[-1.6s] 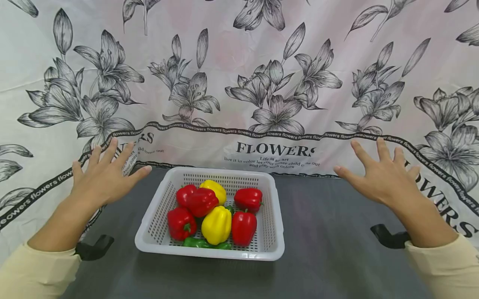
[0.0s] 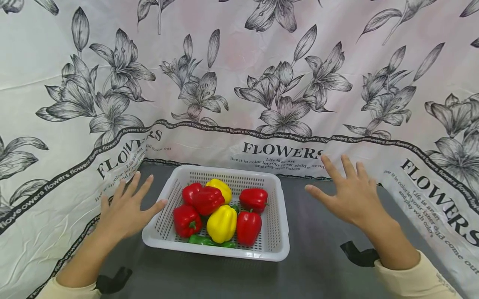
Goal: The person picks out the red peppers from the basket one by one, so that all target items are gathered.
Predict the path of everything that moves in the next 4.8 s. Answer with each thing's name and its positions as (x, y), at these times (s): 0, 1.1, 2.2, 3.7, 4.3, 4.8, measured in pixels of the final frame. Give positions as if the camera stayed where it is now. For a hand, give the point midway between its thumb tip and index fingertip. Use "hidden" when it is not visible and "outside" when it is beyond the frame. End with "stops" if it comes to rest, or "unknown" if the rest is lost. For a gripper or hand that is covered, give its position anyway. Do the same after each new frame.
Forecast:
left hand: (164, 186) (174, 207) (174, 217) stops
right hand: (319, 169) (290, 183) (262, 196) (252, 210) (251, 217) (249, 223)

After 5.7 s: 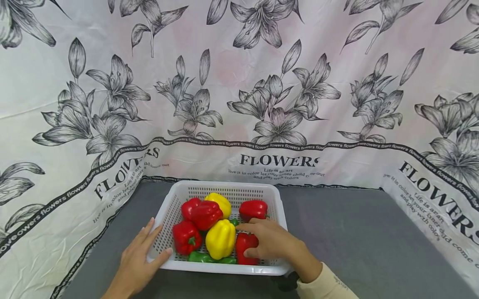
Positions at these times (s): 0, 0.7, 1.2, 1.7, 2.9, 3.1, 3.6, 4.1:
red bell pepper: (246, 248) (245, 247) (247, 241) (258, 224) (316, 185) (319, 183) (321, 182) (318, 187)
right hand: (243, 241) (245, 247) (248, 234) (260, 216) (322, 183) (325, 181) (327, 178) (325, 184)

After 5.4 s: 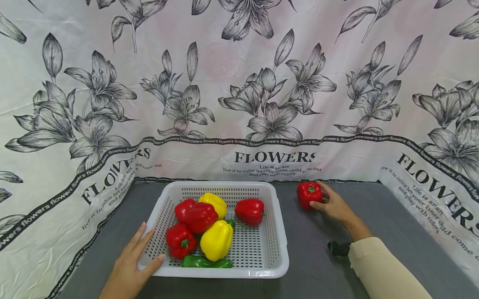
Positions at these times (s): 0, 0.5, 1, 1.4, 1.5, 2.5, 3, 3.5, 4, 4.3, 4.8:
right hand: (315, 191) (315, 191) (325, 185) (333, 181) (334, 179) (322, 179) (301, 183) (273, 182) (260, 184) (254, 187) (247, 192)

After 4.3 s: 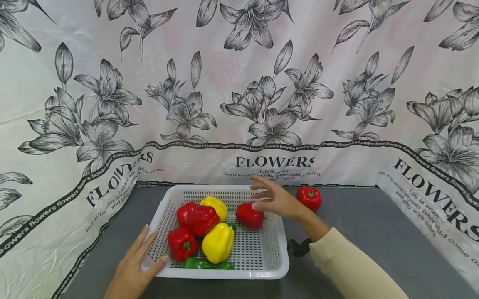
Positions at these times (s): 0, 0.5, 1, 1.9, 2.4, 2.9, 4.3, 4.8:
red bell pepper: (249, 216) (249, 216) (249, 216) (249, 215) (249, 217) (249, 219) (244, 228) (244, 227)
right hand: (254, 190) (248, 194) (245, 195) (244, 204) (244, 209) (243, 209) (242, 221) (243, 223)

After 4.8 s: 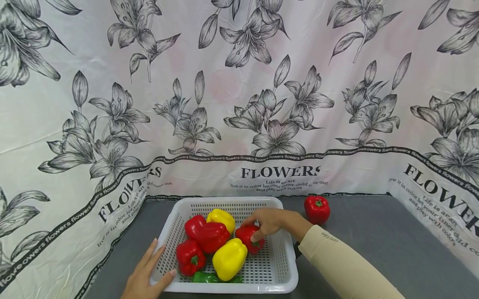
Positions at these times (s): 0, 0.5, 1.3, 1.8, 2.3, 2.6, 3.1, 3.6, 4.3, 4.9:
red bell pepper: (250, 238) (249, 231) (247, 231) (246, 231) (246, 226) (251, 219) (261, 208) (279, 199) (317, 182) (344, 180)
right hand: (250, 233) (246, 225) (248, 223) (249, 227) (250, 222) (254, 213) (265, 203) (284, 194) (322, 177) (350, 174)

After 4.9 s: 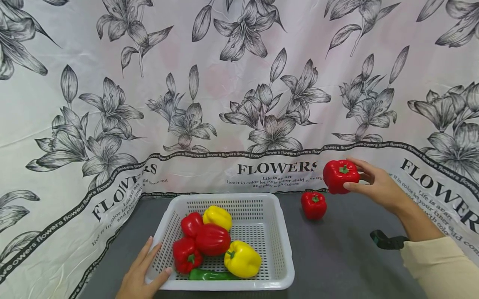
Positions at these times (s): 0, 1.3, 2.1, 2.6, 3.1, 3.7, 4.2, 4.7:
red bell pepper: (341, 176) (348, 195) (346, 204) stops
right hand: (347, 170) (353, 191) (352, 200) (353, 200) (365, 194) (367, 183) (354, 186) (326, 188)

